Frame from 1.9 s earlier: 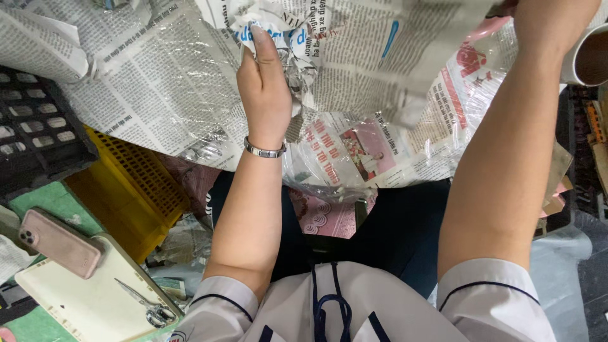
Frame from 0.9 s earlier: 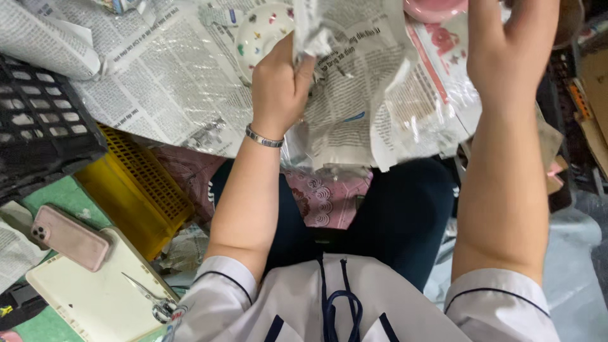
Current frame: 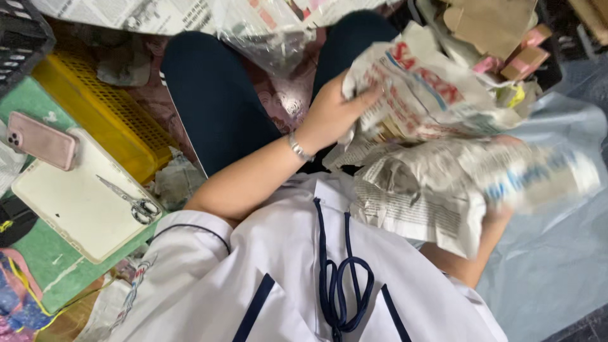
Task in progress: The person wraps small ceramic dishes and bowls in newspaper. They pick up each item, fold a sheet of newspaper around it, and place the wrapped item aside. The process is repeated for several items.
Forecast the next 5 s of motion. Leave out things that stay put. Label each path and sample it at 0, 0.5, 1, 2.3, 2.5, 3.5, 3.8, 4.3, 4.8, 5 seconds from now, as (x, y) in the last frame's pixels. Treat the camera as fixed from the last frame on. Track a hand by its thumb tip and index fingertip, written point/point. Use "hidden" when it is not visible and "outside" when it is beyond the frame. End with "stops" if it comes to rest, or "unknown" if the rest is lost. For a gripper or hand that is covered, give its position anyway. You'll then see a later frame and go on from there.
newspaper sheets with blue headline and group photo: (447, 147) (423, 163) (368, 99) (360, 105) (366, 111) (375, 100) (367, 106) (351, 137) (365, 143) (369, 141)
left hand: (379, 95)/(381, 75) (354, 67)/(347, 50) (316, 74)/(298, 40) (366, 107)/(372, 52) (365, 102)/(370, 62) (340, 102)/(345, 78) (338, 90)/(340, 84) (308, 129)/(324, 131) (365, 159)/(377, 120) (365, 174)/(389, 124)
right hand: (478, 157)/(481, 145) (387, 143)/(391, 119) (389, 101)/(397, 84) (370, 92)/(384, 64) (393, 78)/(406, 53) (402, 112)/(403, 88) (408, 104)/(413, 99) (401, 138)/(377, 134) (403, 148)/(384, 141) (403, 153)/(392, 134)

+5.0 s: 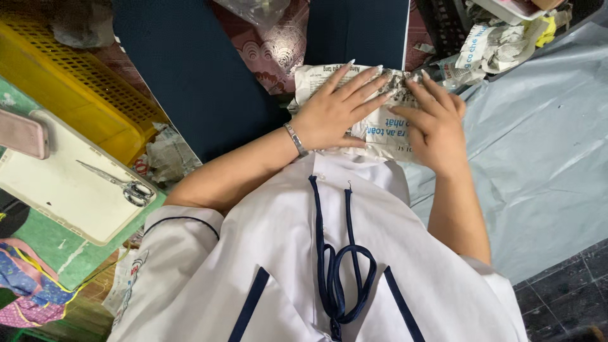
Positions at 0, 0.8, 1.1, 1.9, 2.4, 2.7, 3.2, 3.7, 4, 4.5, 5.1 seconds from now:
newspaper sheets with blue headline and group photo: (371, 114) (401, 112) (397, 72) (365, 94) (367, 53) (374, 67) outside outside outside outside outside
left hand: (367, 151)/(392, 92) (387, 87)/(415, 67) (357, 83)/(396, 85) (329, 124)/(350, 106) (334, 67)/(314, 63) (343, 85)/(332, 63) outside outside outside outside outside
right hand: (409, 124)/(396, 104) (434, 135)/(449, 134) (375, 162)/(364, 146) (393, 106)/(373, 99) (381, 67)/(399, 55) (389, 72)/(417, 49) outside outside outside outside outside

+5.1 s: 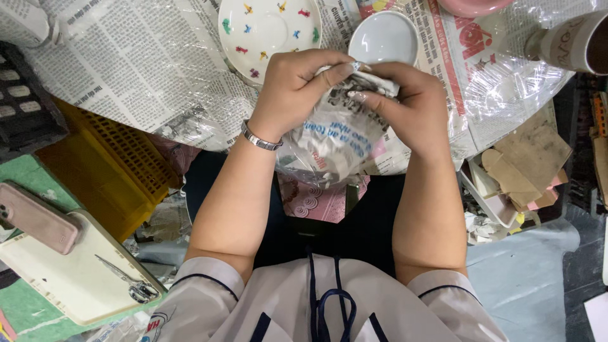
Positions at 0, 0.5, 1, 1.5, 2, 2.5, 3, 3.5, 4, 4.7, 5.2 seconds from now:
newspaper sheets with blue headline and group photo: (342, 119) (363, 93) (365, 49) (342, 72) hidden hidden hidden outside outside (336, 34) (327, 36)
left hand: (347, 65)/(351, 53) (334, 72)/(327, 64) (313, 58)/(295, 7) (239, 11)/(259, 15) (201, 3)/outside (220, 2)/outside (229, 4)/(252, 0) (236, 1)/outside outside (288, 28)/(290, 5) (269, 14)/outside
right hand: (366, 95)/(375, 66) (420, 58)/(419, 56) (419, 56)/(425, 58) (397, 87)/(398, 86) (421, 40)/(420, 19) (369, 66)/(366, 47) (366, 67)/(363, 48) (324, 35)/outside outside (378, 101)/(416, 46) (388, 73)/(384, 58)

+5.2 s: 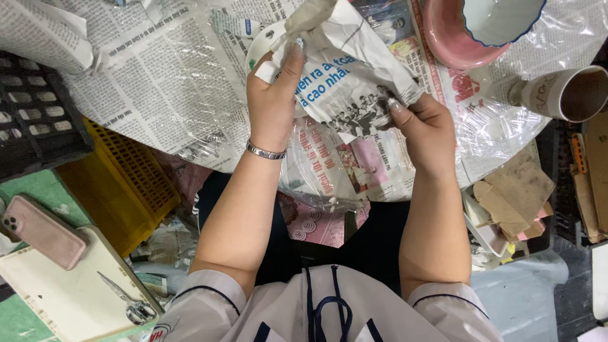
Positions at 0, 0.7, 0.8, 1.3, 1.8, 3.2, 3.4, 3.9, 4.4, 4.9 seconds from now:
newspaper sheets with blue headline and group photo: (344, 74) (382, 76) (369, 140) hidden hidden hidden hidden hidden hidden hidden
crumpled newspaper wrapper with red masthead: hidden hidden hidden hidden hidden hidden (353, 48) (380, 118) (372, 85) (370, 80)
left hand: (298, 55)/(301, 42) (316, 68)/(318, 60) (267, 49)/(288, 47) (230, 39)/(253, 37) (248, 46)/(265, 43) (205, 25)/(228, 16) (331, 70)/(314, 17) (367, 97)/(381, 76) (347, 80)/(349, 56) (367, 93)/(352, 57)
right hand: (394, 108)/(390, 95) (457, 73)/(449, 71) (420, 97)/(415, 99) (450, 69)/(465, 37) (349, 117)/(354, 88) unknown

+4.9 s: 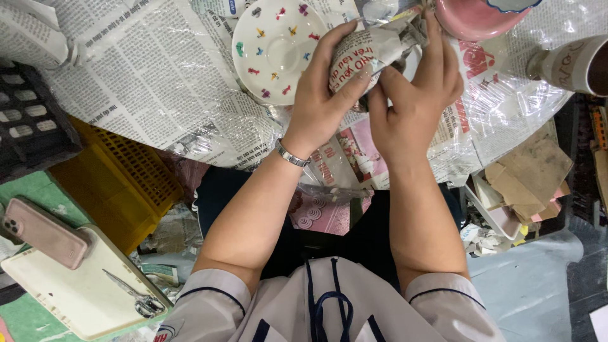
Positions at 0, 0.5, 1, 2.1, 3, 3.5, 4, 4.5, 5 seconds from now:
crumpled newspaper wrapper with red masthead: (371, 57) (378, 94) (375, 63) (382, 59) (339, 60) (370, 51) (354, 48) (348, 59) (365, 46)
left hand: (367, 73)/(351, 31) (356, 70)/(365, 50) (356, 76)/(344, 36) (371, 84)/(353, 34) (302, 59)/(294, 19) (346, 107)/(322, 25) (339, 93)/(316, 20) (314, 60)/(309, 19) (358, 93)/(315, 22)
right hand: (376, 84)/(381, 77) (404, 94)/(396, 75) (387, 95)/(404, 73) (372, 91)/(376, 70) (371, 90)/(392, 67) (354, 100)/(360, 66) (350, 99)/(370, 64) (352, 94)/(379, 79) (357, 92)/(367, 57)

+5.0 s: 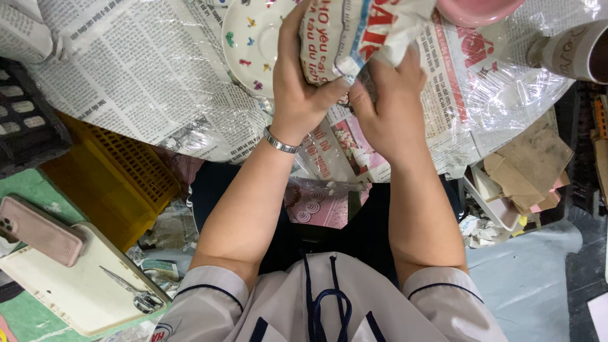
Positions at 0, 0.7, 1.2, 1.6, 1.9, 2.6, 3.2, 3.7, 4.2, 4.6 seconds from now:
crumpled newspaper wrapper with red masthead: (359, 36) (312, 61) (305, 76) (355, 65) (347, 54) (331, 66) (330, 87) (322, 70) (301, 70) (291, 90)
small blue-patterned cup: hidden hidden hidden hidden hidden hidden (357, 79) (355, 60) (353, 40) (320, 49)
left hand: (353, 85)/(306, 11) (297, 85)/(282, 49) (282, 64)/(284, 31) (332, 65)/(325, 22) (309, 49)/(316, 22) (290, 54)/(308, 37) (288, 69)/(314, 43) (281, 51)/(298, 21) (294, 65)/(321, 39) (276, 69)/(302, 41)
right hand: (352, 84)/(362, 47) (325, 123)/(335, 124) (361, 87)/(388, 56) (388, 87)/(392, 54) (380, 91)/(380, 49) (372, 90)/(402, 29) (426, 39)/(415, 33) (333, 106)/(353, 74) (318, 112)/(341, 90) (309, 136)/(320, 118)

